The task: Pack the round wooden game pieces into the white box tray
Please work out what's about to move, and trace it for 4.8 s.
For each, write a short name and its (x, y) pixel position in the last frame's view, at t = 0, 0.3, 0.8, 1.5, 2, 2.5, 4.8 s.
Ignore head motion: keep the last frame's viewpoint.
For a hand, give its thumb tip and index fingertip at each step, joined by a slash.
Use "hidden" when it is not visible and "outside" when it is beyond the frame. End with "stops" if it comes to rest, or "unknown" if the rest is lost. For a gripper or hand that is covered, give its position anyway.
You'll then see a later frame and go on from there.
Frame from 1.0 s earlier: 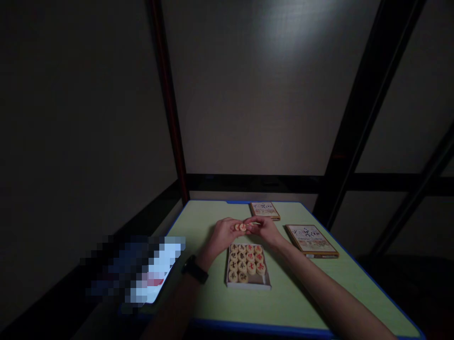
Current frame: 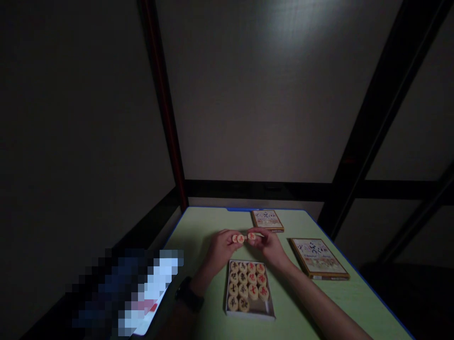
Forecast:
round wooden game piece: (252, 237) (247, 237) (248, 237) (249, 236) (251, 234) (257, 249) hidden
round wooden game piece: (240, 239) (241, 238) (244, 239) hidden hidden hidden (224, 252)
round wooden game piece: (235, 238) (236, 238) (239, 241) (243, 240) (235, 237) hidden (221, 243)
left hand: (240, 243)/(242, 237) (241, 244)/(243, 237) (243, 243)/(248, 238) (243, 245)/(249, 240) (241, 239)/(243, 236) (244, 243)/(247, 248) (221, 240)/(224, 245)
right hand: (247, 239)/(247, 234) (242, 242)/(244, 232) (243, 242)/(245, 236) (243, 239)/(246, 237) (249, 235)/(250, 232) (255, 255)/(252, 247) (260, 303)/(261, 314)

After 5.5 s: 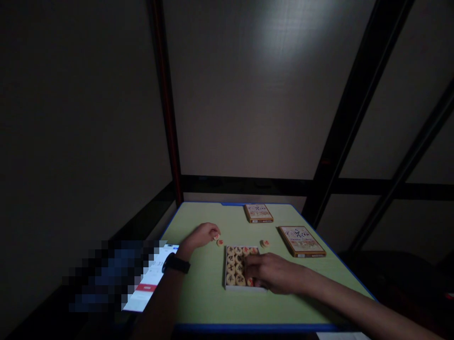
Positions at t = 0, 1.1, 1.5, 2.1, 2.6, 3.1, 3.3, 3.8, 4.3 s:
round wooden game piece: (265, 243) (265, 243) (265, 243) (261, 243) (250, 279) (258, 265) (256, 273) (262, 272) (258, 282)
round wooden game piece: (219, 243) (219, 243) (219, 243) (220, 240) (220, 240) (219, 240) (220, 238) (220, 236) (220, 232)
left hand: (215, 234)/(219, 238) (217, 234)/(219, 237) (220, 233)/(221, 234) (220, 247)/(222, 242) (222, 249)/(223, 244) (221, 247)/(221, 244) (221, 246)/(221, 243) (220, 242)/(221, 238) (222, 239)/(222, 234)
right hand: (255, 282)/(249, 286) (258, 273)/(256, 274) (271, 251)/(262, 246) (262, 242)/(256, 239) (251, 289)/(241, 279) (255, 273)/(250, 269) (254, 282)/(251, 277) (258, 285)/(256, 278) (257, 300)/(254, 287)

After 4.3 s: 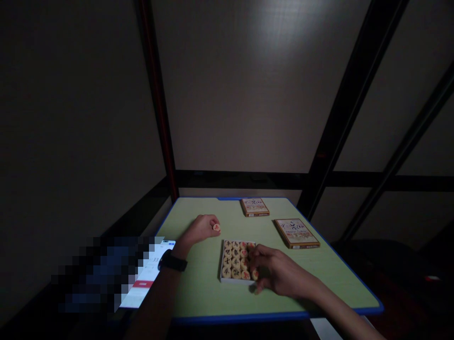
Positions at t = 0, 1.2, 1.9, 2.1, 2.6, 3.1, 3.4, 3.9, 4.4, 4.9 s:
round wooden game piece: (216, 227) (261, 234) (251, 255) (253, 260) (246, 272) (245, 274) (245, 274) (245, 274) (245, 274) (249, 269)
round wooden game piece: hidden (245, 242) (238, 253) (241, 252) (233, 249) (239, 255) (252, 264) (254, 269) (255, 274) (258, 268)
left hand: (218, 233)/(218, 229) (251, 253)/(252, 244) (242, 265)/(245, 257) (242, 260)/(246, 253) (235, 257)/(239, 250) (243, 266)/(240, 257) (258, 279)/(253, 269) (250, 294)/(250, 279) (242, 293)/(245, 252) (237, 288)/(237, 243)
right hand: (254, 291)/(250, 278) (259, 232)/(256, 230) (251, 261)/(247, 254) (250, 269)/(246, 261) (241, 285)/(237, 275) (246, 255)/(245, 258) (249, 260)/(257, 259) (257, 269)/(255, 273) (253, 280)/(257, 273) (269, 253)/(271, 238)

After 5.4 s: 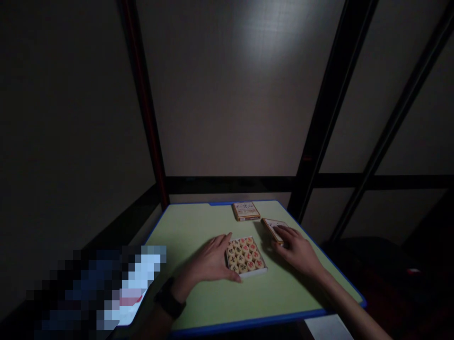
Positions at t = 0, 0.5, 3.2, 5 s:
white box tray: (245, 257) (243, 258) (246, 216) hidden
printed chess box lid: (279, 232) (245, 252) (246, 209) (235, 245)
printed chess box: (246, 211) (246, 211) (246, 211) (235, 259)
left hand: (239, 280)/(232, 233) (222, 232)/(227, 234) unknown
right hand: (273, 242)/(272, 229) (230, 247)/(239, 243) (253, 207)/(252, 207) (243, 280)/(230, 235)

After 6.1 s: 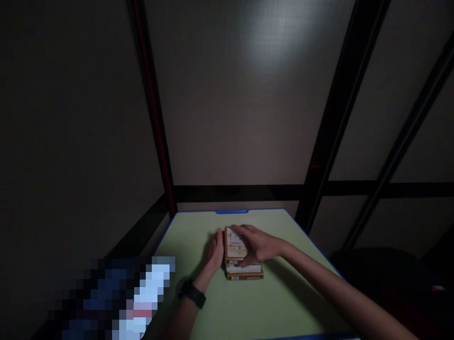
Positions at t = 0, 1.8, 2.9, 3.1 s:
printed chess box lid: (241, 243) (292, 257) stops
left hand: (220, 228)/(229, 236) (230, 236)/(229, 231) (233, 243)/(230, 233) (233, 244)/(230, 233)
right hand: (244, 270)/(231, 226) (242, 261)/(238, 228) (246, 246)/(244, 243) (244, 248)/(243, 244)

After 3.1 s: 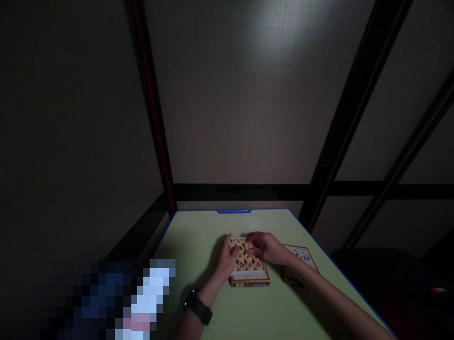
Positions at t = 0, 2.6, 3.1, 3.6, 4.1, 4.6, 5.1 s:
white box tray: (248, 258) (185, 237) (197, 222) (203, 224) stops
round wooden game piece: hidden hidden hidden hidden (211, 219) (223, 214) (223, 214)
left hand: (236, 246)/(232, 234) (180, 223)/(188, 222) (201, 221)/(195, 212) (208, 224)/(203, 213) (204, 225)/(200, 215) (205, 225)/(201, 216) (207, 229)/(203, 220)
right hand: (248, 252)/(247, 248) (180, 220)/(178, 218) unknown

